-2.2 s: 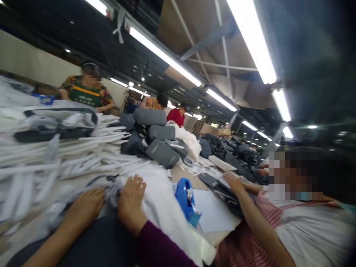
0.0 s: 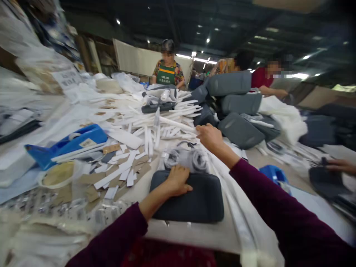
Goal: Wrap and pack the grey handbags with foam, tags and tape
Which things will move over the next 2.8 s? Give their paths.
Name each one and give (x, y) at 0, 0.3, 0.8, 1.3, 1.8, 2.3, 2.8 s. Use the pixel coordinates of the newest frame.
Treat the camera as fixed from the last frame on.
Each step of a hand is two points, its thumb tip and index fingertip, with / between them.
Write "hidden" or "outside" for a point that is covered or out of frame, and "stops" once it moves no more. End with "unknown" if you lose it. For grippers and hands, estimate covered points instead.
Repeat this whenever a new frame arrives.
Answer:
dark grey handbag: (187, 191) (180, 187) (178, 187) (181, 187) (181, 186) (182, 188) (181, 192)
white foam tube: hidden (247, 176) (241, 183) hidden hidden hidden hidden
left hand: (192, 190)/(190, 177) (191, 189)/(193, 176) (193, 191)/(196, 181) (192, 195)/(195, 179) (192, 192)/(195, 180) (192, 190)/(194, 179) (193, 177)/(189, 178)

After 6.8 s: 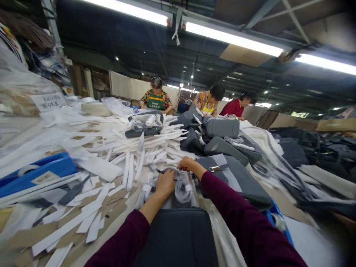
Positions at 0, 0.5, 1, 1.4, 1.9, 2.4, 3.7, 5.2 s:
small cardboard tag: (183, 159) (175, 171) (174, 171) (175, 168) (176, 169) (169, 167) (175, 170) hidden
left hand: (171, 178)/(175, 176) (174, 176)/(174, 178) (170, 172)/(172, 175) (173, 172)/(174, 173) (170, 172)/(170, 169) (171, 171)/(170, 168) (170, 169)/(172, 168) (179, 177)/(175, 178)

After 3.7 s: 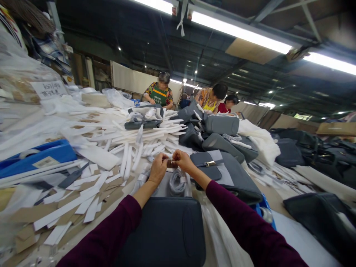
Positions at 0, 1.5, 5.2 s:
left hand: (166, 161)/(168, 160) (175, 169)/(171, 171) unknown
right hand: (174, 164)/(174, 159) (282, 256)/(282, 264) (213, 223)/(216, 222)

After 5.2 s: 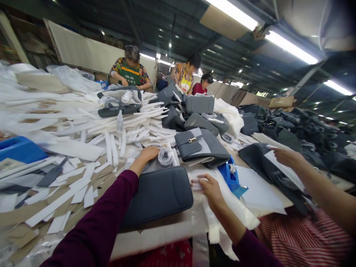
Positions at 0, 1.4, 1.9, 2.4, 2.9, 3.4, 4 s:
translucent wrapping strip: hidden hidden hidden (145, 147) (148, 147) (152, 166) (152, 182)

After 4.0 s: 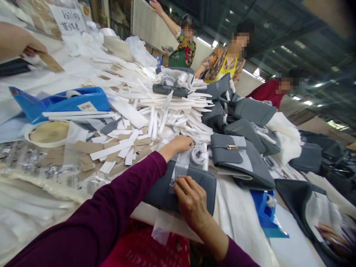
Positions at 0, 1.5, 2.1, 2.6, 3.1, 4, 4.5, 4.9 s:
translucent wrapping strip: (181, 169) (182, 173) (181, 176) (183, 171) (184, 179) (183, 179) (182, 180) (182, 175)
left hand: (187, 146)/(193, 148) (172, 193)/(184, 193) (162, 203)/(175, 201) (162, 205)/(175, 201) (161, 202)/(178, 202) unknown
right hand: (177, 189)/(172, 191) (163, 240)/(155, 242) (177, 188)/(174, 193) (179, 187)/(178, 187) (256, 205)/(249, 200) (310, 240)/(306, 238) outside (183, 200)/(182, 204)

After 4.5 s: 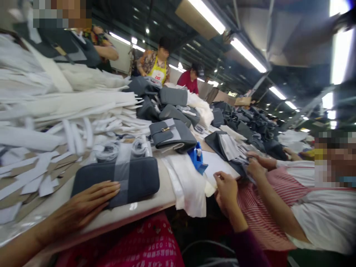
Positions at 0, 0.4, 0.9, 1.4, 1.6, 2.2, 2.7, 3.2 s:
dark grey handbag: (117, 179) (117, 179) (117, 179) (117, 179) (117, 179) (120, 180) (121, 187) (111, 198)
small cardboard tag: (128, 140) (128, 140) (128, 140) (128, 140) (128, 140) (128, 140) (126, 142) (113, 147)
translucent wrapping strip: (122, 172) (121, 169) (121, 182) (122, 177) (120, 172) (121, 176) (121, 182) (111, 193)
left hand: (104, 202)/(123, 193) (106, 203)/(120, 192) (106, 204)/(123, 192) (107, 202)/(122, 192) (105, 203)/(121, 192) (96, 173)/(85, 161) (90, 182)/(82, 171) (73, 197)/(59, 183)
right hand: (216, 171)/(214, 175) (125, 185)/(126, 190) (115, 182)/(118, 180) unknown

